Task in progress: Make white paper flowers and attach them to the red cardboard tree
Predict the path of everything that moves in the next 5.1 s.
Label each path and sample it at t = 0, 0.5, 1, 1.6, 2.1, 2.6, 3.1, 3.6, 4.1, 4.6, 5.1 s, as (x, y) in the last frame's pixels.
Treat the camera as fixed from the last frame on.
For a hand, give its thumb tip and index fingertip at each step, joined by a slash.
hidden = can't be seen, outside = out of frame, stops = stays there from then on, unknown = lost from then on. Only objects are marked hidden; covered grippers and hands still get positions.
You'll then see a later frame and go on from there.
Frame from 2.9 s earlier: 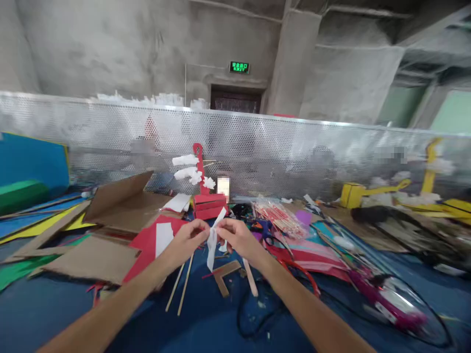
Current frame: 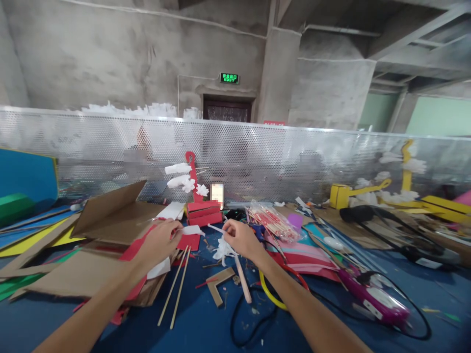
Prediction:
white tissue paper strip: (216, 228) (212, 227) (204, 247) (203, 250) (207, 245) (208, 253) (203, 253) (203, 257) (207, 254) (209, 251) (209, 249)
white tissue paper strip: (189, 230) (210, 293) stops
left hand: (181, 230)/(182, 234) (214, 289)/(218, 284) (204, 242)/(203, 245) (204, 248)/(204, 252) (207, 245)/(204, 250) (209, 251)/(205, 258) (206, 253)/(201, 260) (205, 257)/(201, 262) (208, 256)/(203, 261) (207, 259)/(206, 260) (208, 257)/(205, 252)
right hand: (227, 236)/(224, 234) (217, 232)/(218, 233) (210, 247)/(210, 247) (210, 252)/(208, 250) (213, 243)/(210, 238) (216, 255)/(205, 253) (208, 257)/(206, 257) (208, 255)/(206, 257) (211, 250)/(209, 251) (212, 245)/(208, 245) (211, 242)/(210, 244)

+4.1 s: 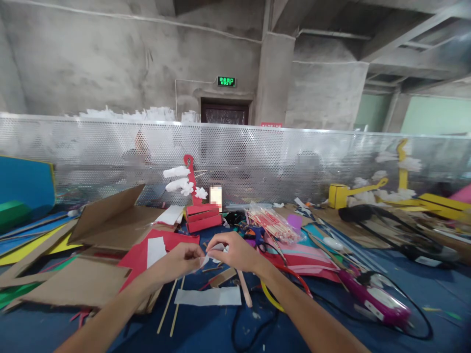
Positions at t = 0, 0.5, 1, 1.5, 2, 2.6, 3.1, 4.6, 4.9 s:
white tissue paper strip: (207, 258) (208, 255) (209, 253) (211, 245) (211, 244) (210, 247) (210, 248) (202, 252) (201, 256)
left hand: (207, 259)/(203, 265) (207, 263)/(205, 264) (207, 261)/(204, 256) (207, 257)/(212, 252) (207, 256)/(211, 246) (208, 258)/(208, 247) (208, 258)/(208, 242) (204, 247)/(204, 247) (204, 245)/(203, 243)
right hand: (211, 254)/(208, 254) (211, 249)/(208, 249) (210, 246)/(210, 248) (214, 244)/(209, 236) (213, 240)/(211, 232) (211, 242)/(210, 234) (210, 242)/(211, 230) (209, 244)/(208, 239) (202, 259)/(203, 241)

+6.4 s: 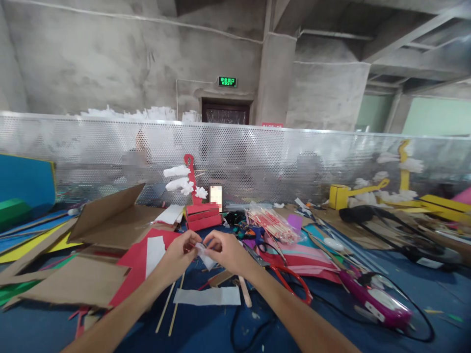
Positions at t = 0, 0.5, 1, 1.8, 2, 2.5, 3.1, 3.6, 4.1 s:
right hand: (206, 254)/(204, 247) (206, 253)/(204, 245) (206, 252)/(204, 247) (207, 251)/(206, 242) (210, 247)/(209, 238) (211, 243)/(209, 237) (207, 253)/(205, 243) (205, 259)/(204, 245) (207, 260)/(204, 255)

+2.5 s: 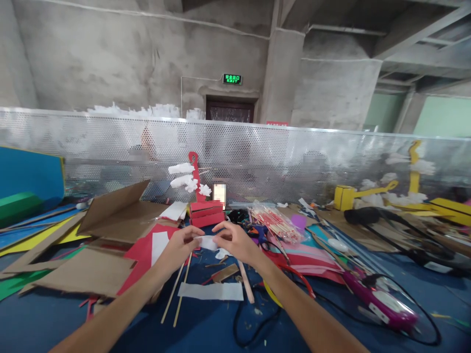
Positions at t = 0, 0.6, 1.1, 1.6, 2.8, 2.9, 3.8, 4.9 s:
left hand: (203, 239)/(203, 237) (206, 245)/(206, 240) (209, 246)/(207, 245) (211, 247)/(207, 247) (208, 244)/(206, 245) (209, 244)/(206, 244) (208, 241)/(206, 240) (210, 245)/(206, 253)
right hand: (216, 240)/(213, 234) (211, 249)/(209, 240) (209, 255)/(208, 242) (211, 256)/(209, 252) (210, 248)/(207, 249) (212, 247)/(207, 245) (212, 241)/(209, 242) (210, 247)/(207, 246)

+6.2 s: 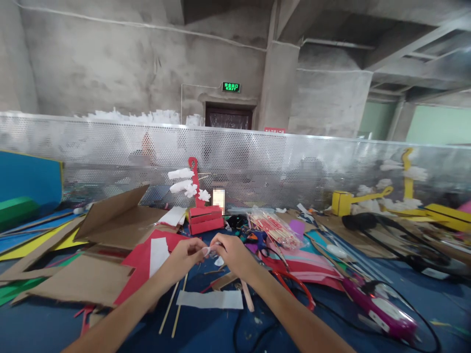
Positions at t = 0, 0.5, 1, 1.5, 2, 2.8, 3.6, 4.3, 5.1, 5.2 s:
right hand: (213, 247)/(212, 250) (212, 247)/(209, 249) (215, 246)/(211, 250) (211, 244)/(214, 254) (213, 243)/(220, 264) (210, 250)/(210, 252) (212, 247)/(213, 259) (215, 247)/(215, 250) (212, 251)/(213, 253) (211, 256)/(211, 254)

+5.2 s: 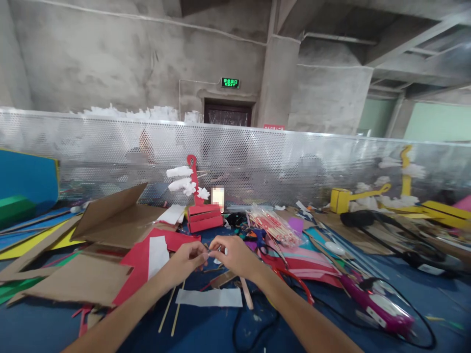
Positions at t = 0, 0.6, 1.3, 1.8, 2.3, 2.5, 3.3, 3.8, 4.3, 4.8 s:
white tissue paper strip: (208, 254) (208, 253) (209, 252) (209, 252) (210, 254) (211, 256) (234, 250) hidden hidden hidden
white tissue paper strip: (209, 298) (209, 298) (209, 298) (209, 298) (209, 298) (209, 298) (212, 299) (208, 283) (208, 281) (208, 277)
left hand: (211, 254)/(207, 260) (210, 253)/(206, 259) (211, 251)/(206, 258) (211, 253)/(206, 259) (211, 253)/(206, 259) (212, 254)/(207, 260) (212, 302)/(213, 281) (212, 279)/(209, 277) (212, 280)/(207, 273) (210, 275)/(206, 275)
right hand: (210, 255)/(211, 253) (212, 250)/(210, 253) (212, 248)/(218, 255) (212, 252)/(213, 254) (218, 253)/(211, 254) (220, 256)/(213, 258) (241, 250)/(237, 250) (217, 261)/(216, 255) (217, 274)/(212, 267) (216, 273)/(213, 269)

